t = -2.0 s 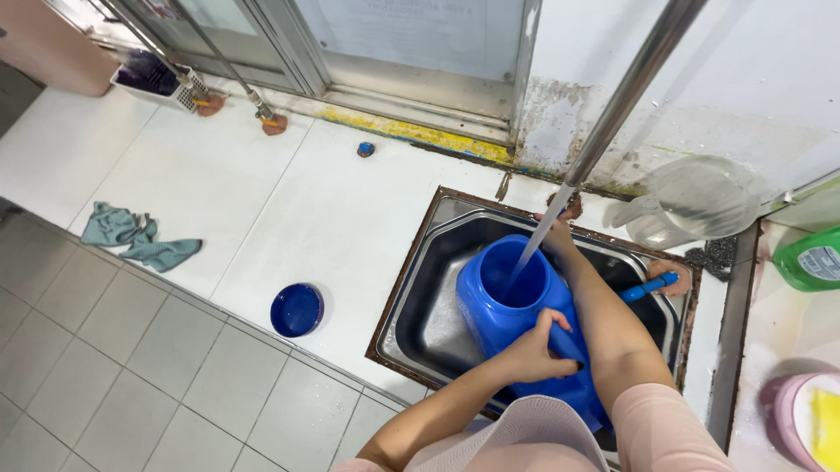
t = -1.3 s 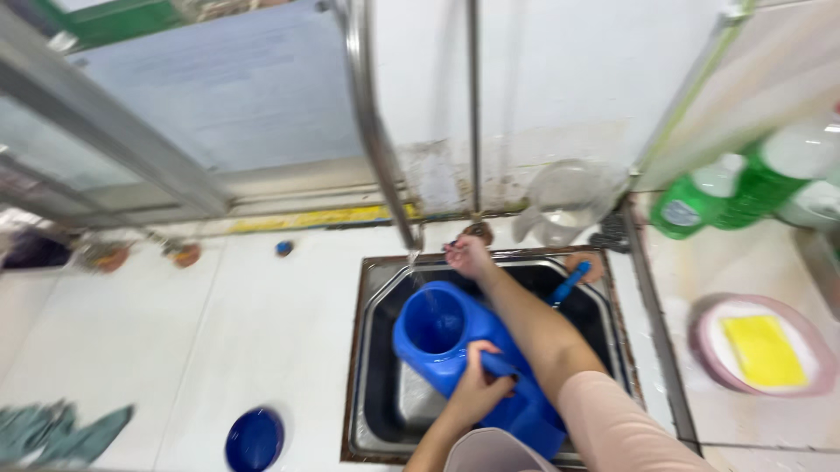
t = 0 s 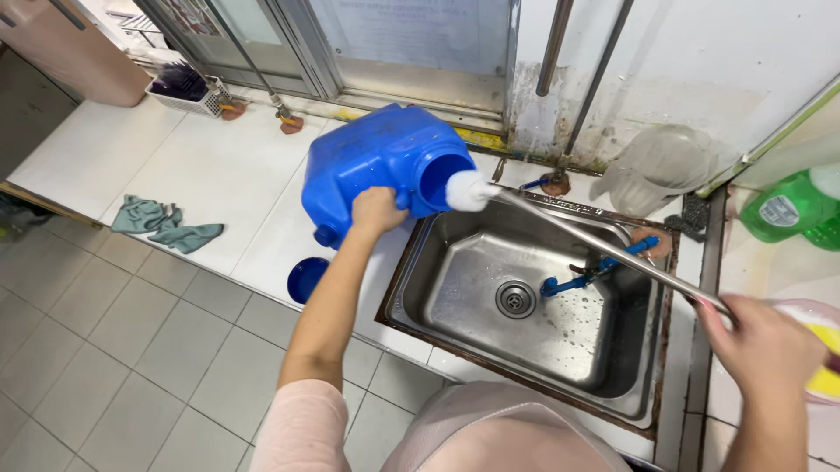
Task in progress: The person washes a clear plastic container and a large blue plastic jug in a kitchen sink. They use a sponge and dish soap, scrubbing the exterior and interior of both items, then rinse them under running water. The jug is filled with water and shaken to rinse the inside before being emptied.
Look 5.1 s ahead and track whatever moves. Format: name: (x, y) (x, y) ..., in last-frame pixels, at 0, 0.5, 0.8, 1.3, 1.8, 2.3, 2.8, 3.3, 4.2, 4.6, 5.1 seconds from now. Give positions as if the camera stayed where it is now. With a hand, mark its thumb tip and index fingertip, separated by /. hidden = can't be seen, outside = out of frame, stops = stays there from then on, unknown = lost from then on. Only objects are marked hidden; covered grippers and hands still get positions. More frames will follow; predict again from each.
large blue plastic jug: (381, 170) (414, 207) (425, 180) (415, 197) (402, 185) (379, 164) (374, 171) (372, 183) (324, 168) (345, 127) (381, 130)
long metal-handled bottle brush: (610, 252) (523, 266) (519, 252) (558, 237) (643, 231) (410, 147) (452, 209) (507, 210) (377, 242) (405, 214) (416, 212)
left hand: (405, 212)/(394, 205) (462, 250)/(448, 241) (482, 227)/(470, 217) (465, 256)/(452, 243) (455, 241)/(443, 234) (405, 213)/(401, 223) (414, 224)/(404, 220) (418, 236)/(406, 229) (260, 192)/(269, 189) (365, 116)/(351, 105) (420, 115)/(407, 106)
right hand: (702, 301)/(724, 305) (594, 244)/(561, 236) (523, 301)/(524, 305) (666, 223)/(648, 240) (678, 221)/(652, 242) (441, 174)/(443, 187) (475, 236)/(476, 244) (584, 234)/(571, 252) (431, 288)/(431, 272) (403, 229)/(388, 219) (423, 239)/(411, 233)

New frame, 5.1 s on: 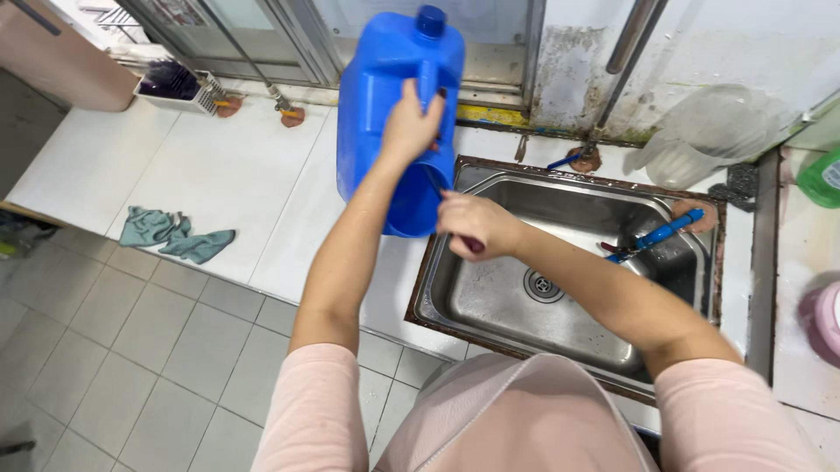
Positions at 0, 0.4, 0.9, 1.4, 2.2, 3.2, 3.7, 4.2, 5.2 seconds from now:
large blue plastic jug: (398, 118) (386, 126) (380, 127) (381, 132) (388, 155) (380, 153) (450, 153) (429, 132) (395, 148)
long metal-handled bottle brush: (449, 210) (454, 224) (450, 238) (588, 272) (686, 277) (663, 265) outside outside outside
left hand: (441, 98)/(424, 88) (422, 113)/(405, 104) (414, 112)/(398, 105) (436, 125)/(431, 120) (510, 187)/(508, 171) (505, 180)/(505, 172) (552, 217)/(553, 198) (497, 213)/(499, 196) (435, 219)/(436, 205)
right hand: (458, 239)/(445, 234) (484, 257)/(466, 254) (462, 290)/(446, 283) (667, 307)/(646, 297) (757, 307)/(716, 325) (739, 277)/(705, 296) unknown

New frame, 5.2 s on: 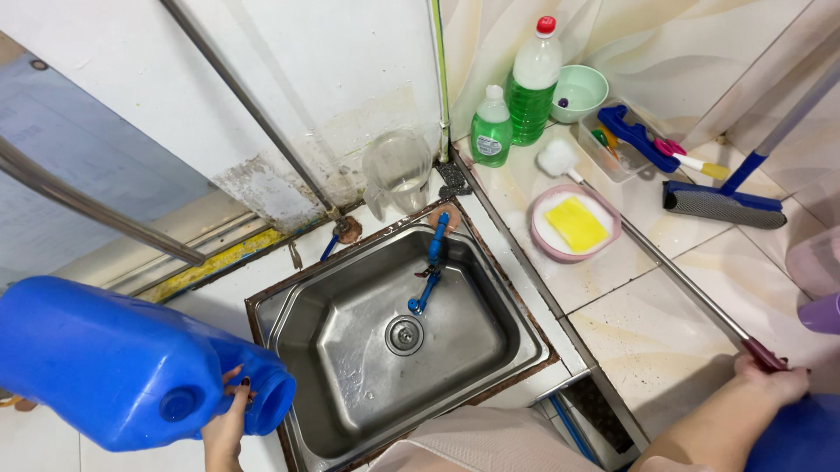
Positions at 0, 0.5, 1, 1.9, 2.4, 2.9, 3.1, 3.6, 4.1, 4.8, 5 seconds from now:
long metal-handled bottle brush: (669, 269) (560, 165) (560, 165) (560, 165) (560, 165) (560, 165) (560, 165) (560, 165) (614, 208) (651, 218) (613, 221)
pale green bowl: (577, 93) (577, 93) (577, 92) (509, 245) (420, 313) (575, 130) (607, 69) (576, 98) stops
right hand: (835, 360)/(807, 340) (649, 247)/(655, 237) (564, 108)/(559, 99) (548, 261)/(531, 247) (452, 300)/(439, 295) (596, 161)/(597, 149) (595, 101)/(596, 94) (606, 180)/(612, 175) (626, 231)/(635, 217) (625, 166)/(626, 151) (611, 228)/(617, 207)

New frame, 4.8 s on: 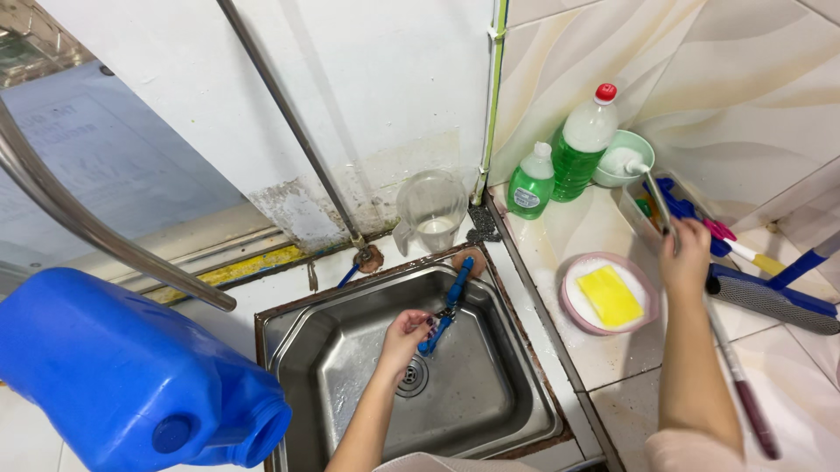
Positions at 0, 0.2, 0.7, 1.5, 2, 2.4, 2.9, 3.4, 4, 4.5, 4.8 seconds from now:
long metal-handled bottle brush: (702, 302) (655, 295) (648, 278) (657, 289) (635, 299) stops
clear plastic container with scissors and tools: (663, 210) (663, 210) (663, 210) (663, 210) (676, 220) (712, 218) (557, 266) (442, 268) (417, 257) (440, 251) (460, 278)
left hand: (428, 323)/(427, 316) (424, 340)/(424, 332) (430, 335)/(430, 328) (421, 339)/(422, 334) (411, 344)/(412, 333) (416, 325)/(427, 314) (540, 313)/(511, 226) (472, 295)/(407, 249) (453, 275)/(417, 249) (459, 286)/(417, 251) (456, 322)/(443, 245)
right hand: (670, 235)/(673, 221) (648, 297)/(657, 276) (652, 296)/(672, 273) (655, 300)/(658, 280) (675, 227)/(687, 237) (723, 242)/(729, 244) (595, 276)/(589, 286) (469, 279)/(467, 241) (439, 289)/(407, 253) (457, 284)/(445, 247) (487, 297)/(483, 310)

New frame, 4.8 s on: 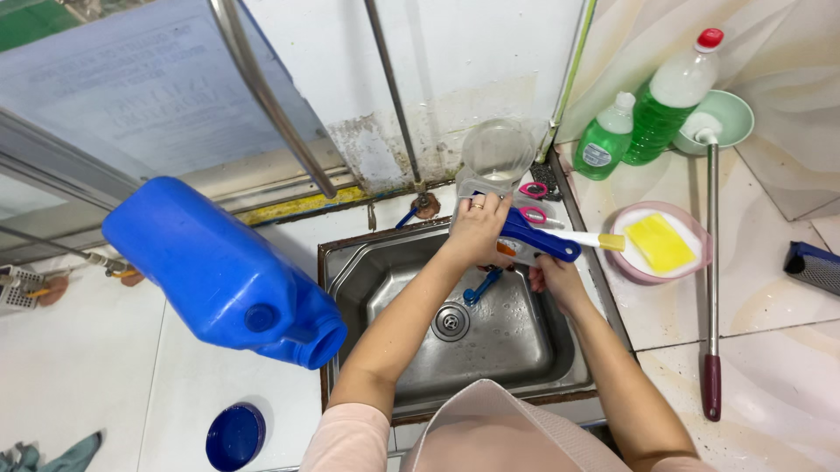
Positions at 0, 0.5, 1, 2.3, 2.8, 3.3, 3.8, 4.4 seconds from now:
large blue plastic jug: (220, 273) (220, 273) (220, 273) (220, 273) (235, 267) (280, 369) (423, 312) (433, 305)
clear plastic container with scissors and tools: (518, 229) (530, 244) (571, 243) (729, 195) hidden hidden hidden hidden
left hand: (510, 269)/(507, 193) (511, 205)/(525, 197) (528, 239)/(542, 224) (187, 268)/(162, 284) (303, 302)/(274, 315) (272, 391)/(271, 358) (440, 305)/(461, 293) (389, 318)/(404, 305)
right hand: (541, 254)/(536, 266) (565, 274)/(558, 285) (603, 284)/(593, 294) (761, 258)/(768, 238) (407, 235)/(383, 207) (393, 224)/(391, 223) (350, 222)/(377, 235) (377, 308)/(388, 286)

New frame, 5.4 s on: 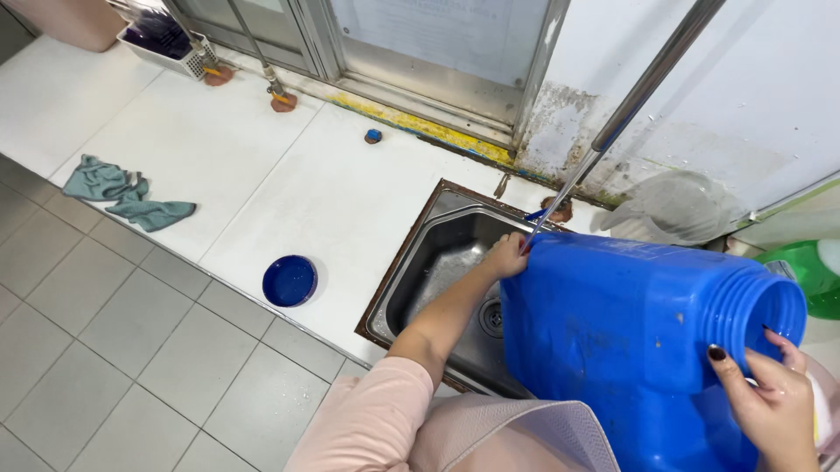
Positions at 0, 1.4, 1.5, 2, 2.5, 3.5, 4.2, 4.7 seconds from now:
large blue plastic jug: (643, 341) (524, 319) (527, 315) (529, 318) (515, 304) (786, 370) (656, 279) (560, 255)
left hand: (534, 248)/(527, 237) (511, 226)/(523, 224) (495, 220)/(518, 222) (476, 217)/(505, 226) (499, 270)/(512, 241) (626, 299)/(630, 296) (582, 247)/(588, 245) (454, 241)/(464, 239)
right hand: (714, 355)/(721, 359) (541, 186)/(538, 171) (539, 205)/(537, 182) (536, 237)/(533, 218) (551, 224)/(547, 207) outside outside/(805, 362) (651, 329)/(633, 320)

